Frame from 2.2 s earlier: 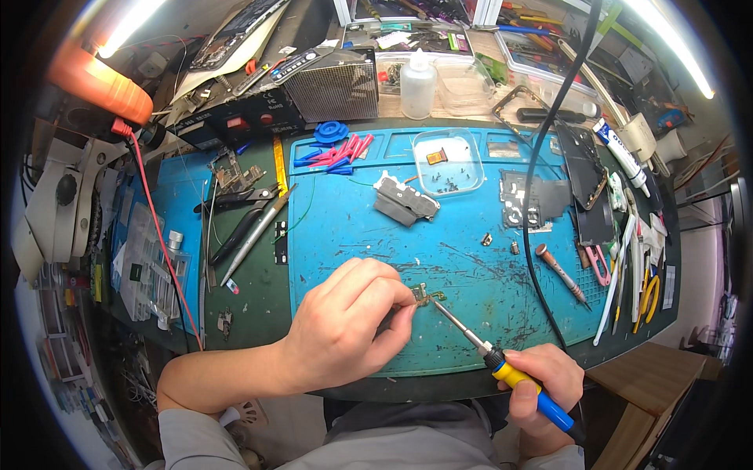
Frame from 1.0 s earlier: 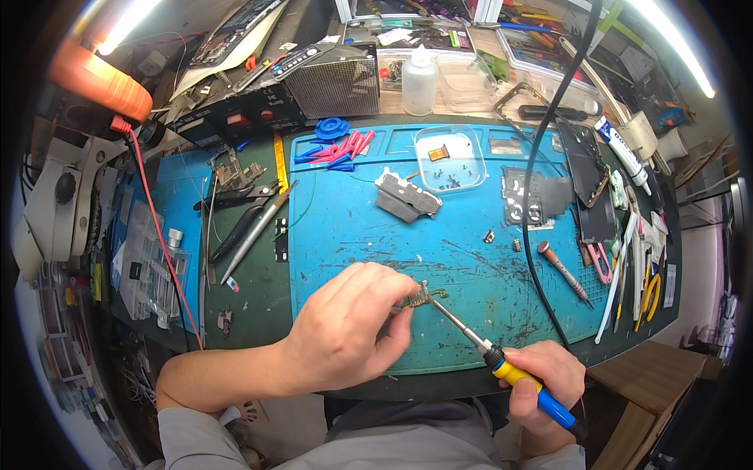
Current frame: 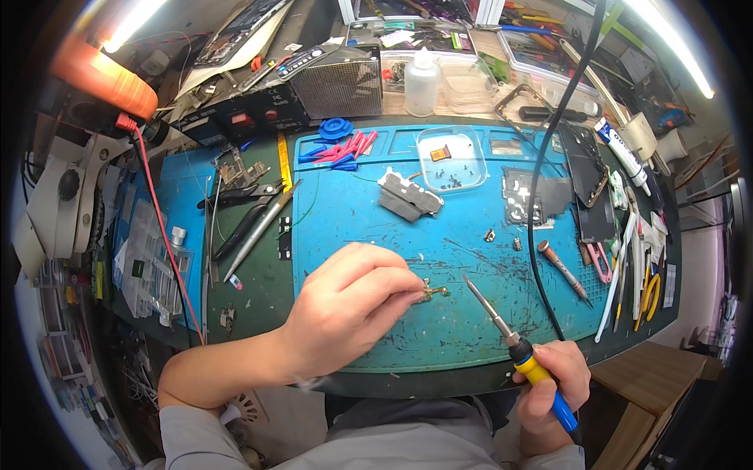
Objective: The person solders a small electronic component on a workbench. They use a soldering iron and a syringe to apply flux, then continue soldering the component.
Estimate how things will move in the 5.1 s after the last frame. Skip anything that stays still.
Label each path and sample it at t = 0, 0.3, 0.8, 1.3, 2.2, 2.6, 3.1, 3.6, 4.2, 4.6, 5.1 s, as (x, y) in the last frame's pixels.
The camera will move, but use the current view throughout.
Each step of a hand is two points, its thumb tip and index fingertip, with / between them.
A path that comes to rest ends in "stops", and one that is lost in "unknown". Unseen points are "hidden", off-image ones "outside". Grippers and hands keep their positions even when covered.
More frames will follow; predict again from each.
blue and yellow soldering iron: (521, 351) (517, 351) (505, 355) (501, 355) (500, 356) (513, 355) (505, 355) stops
right hand: (524, 384)/(532, 350) (519, 384)/(528, 350) (514, 381)/(516, 353) (512, 375)/(512, 351) (509, 375)/(510, 351) (515, 384)/(524, 353) (512, 382)/(516, 352) (511, 380)/(513, 352) (514, 382)/(517, 355) (514, 386)/(516, 354) (516, 377)/(516, 353)

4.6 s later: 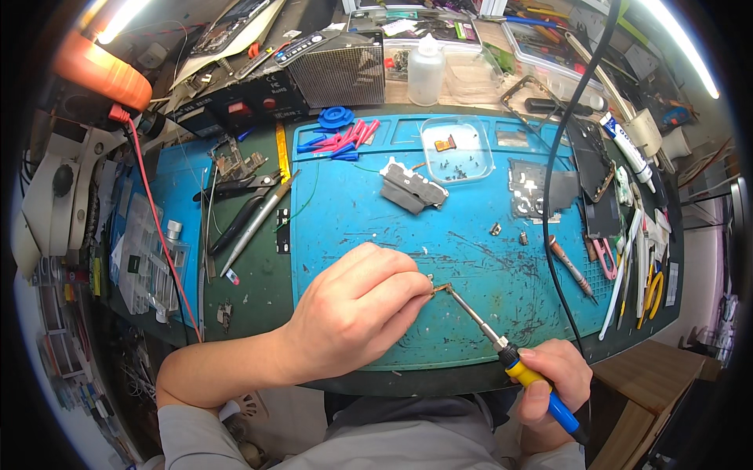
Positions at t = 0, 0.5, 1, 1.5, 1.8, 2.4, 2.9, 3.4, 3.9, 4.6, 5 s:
right hand: (518, 385)/(521, 352) (521, 375)/(521, 350) (523, 375)/(522, 350) (527, 377)/(527, 349) (533, 381)/(533, 350) (527, 379)/(523, 351) (521, 377)/(521, 352) (517, 377)/(517, 353) (515, 379)/(517, 353) (524, 386)/(529, 354) (523, 386)/(530, 352)

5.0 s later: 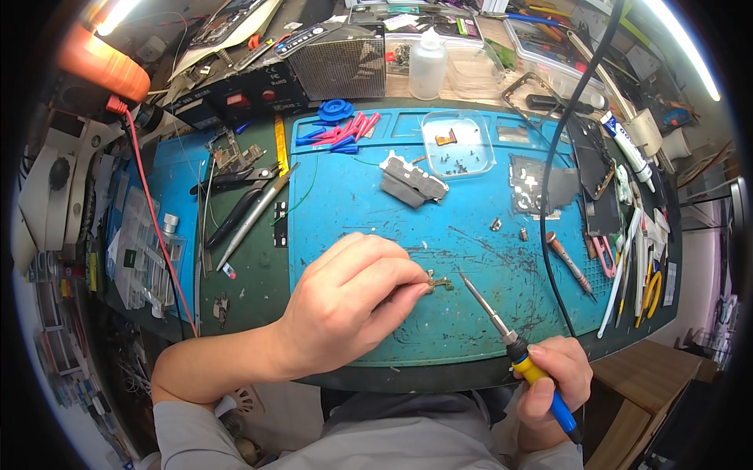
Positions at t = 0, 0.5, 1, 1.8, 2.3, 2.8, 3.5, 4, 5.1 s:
blue and yellow soldering iron: (518, 350) (517, 350) (520, 349) (520, 362) (504, 369) (498, 369) (491, 371) stops
left hand: (411, 286)/(419, 278) (409, 286)/(417, 278) (411, 287)/(419, 279) (396, 301)/(400, 294) stops
right hand: (522, 383)/(529, 349) (521, 382)/(529, 349) (524, 380)/(531, 346) (525, 392)/(529, 359) (511, 398)/(516, 366) (512, 393)/(511, 365) (503, 391)/(502, 368) (502, 390)/(502, 369) (496, 392)/(499, 367)

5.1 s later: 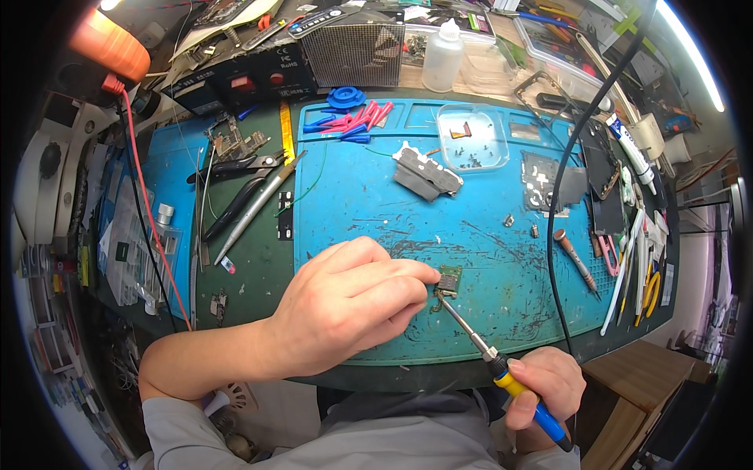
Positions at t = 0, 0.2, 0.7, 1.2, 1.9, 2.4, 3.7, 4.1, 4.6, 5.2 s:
blue and yellow soldering iron: (498, 368) (496, 367) (494, 365) (537, 341) (529, 335) (526, 343) (499, 366) (499, 366) (497, 366) (520, 372)
right hand: (505, 389)/(508, 364) (503, 389)/(508, 362) (500, 389)/(504, 362) (528, 392)/(549, 343) (522, 381)/(539, 336) (519, 387)/(533, 346) (512, 395)/(512, 363) (511, 392)/(512, 363) (512, 388)/(510, 364) (532, 406)/(530, 370)

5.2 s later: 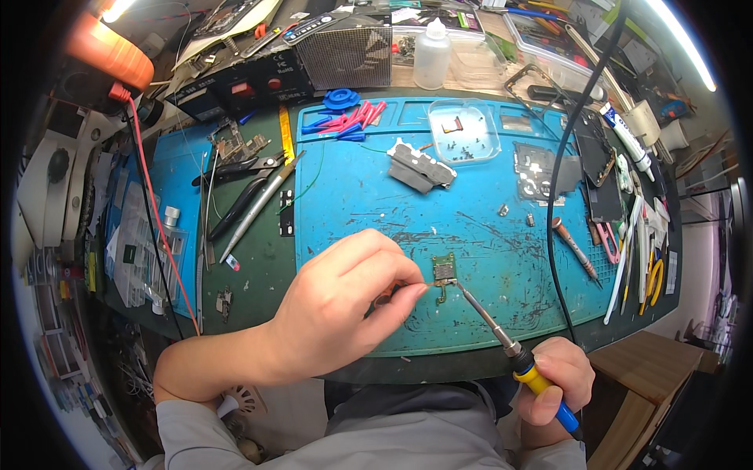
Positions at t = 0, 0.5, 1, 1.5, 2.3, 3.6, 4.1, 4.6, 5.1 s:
blue and yellow soldering iron: (522, 362) (505, 359) (501, 358) (499, 358) (517, 364) (501, 357) (496, 360) stops
desoldering wick spool: (428, 284) (430, 288) (431, 287) (430, 288) (387, 295) (431, 288) stops
right hand: (535, 396)/(532, 360) (518, 395)/(519, 356) (513, 387)/(514, 354) (509, 384)/(512, 357) (527, 395)/(528, 365) (514, 378)/(512, 354) (508, 383)/(509, 358) stops

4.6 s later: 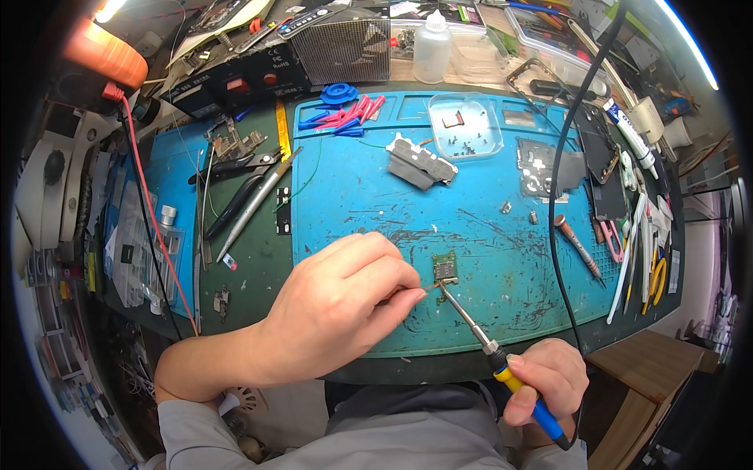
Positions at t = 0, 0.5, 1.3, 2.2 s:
blue and yellow soldering iron: (498, 361) (495, 359) (492, 357) (530, 339)
desoldering wick spool: (428, 288) (425, 287) (380, 290) (352, 245)
left hand: (408, 296)/(410, 287) (405, 292)/(406, 283) (398, 290)/(401, 281) (371, 243)/(383, 204)
right hand: (510, 390)/(512, 363) (508, 389)/(510, 361) (500, 387)/(504, 357) (524, 381)/(541, 341)

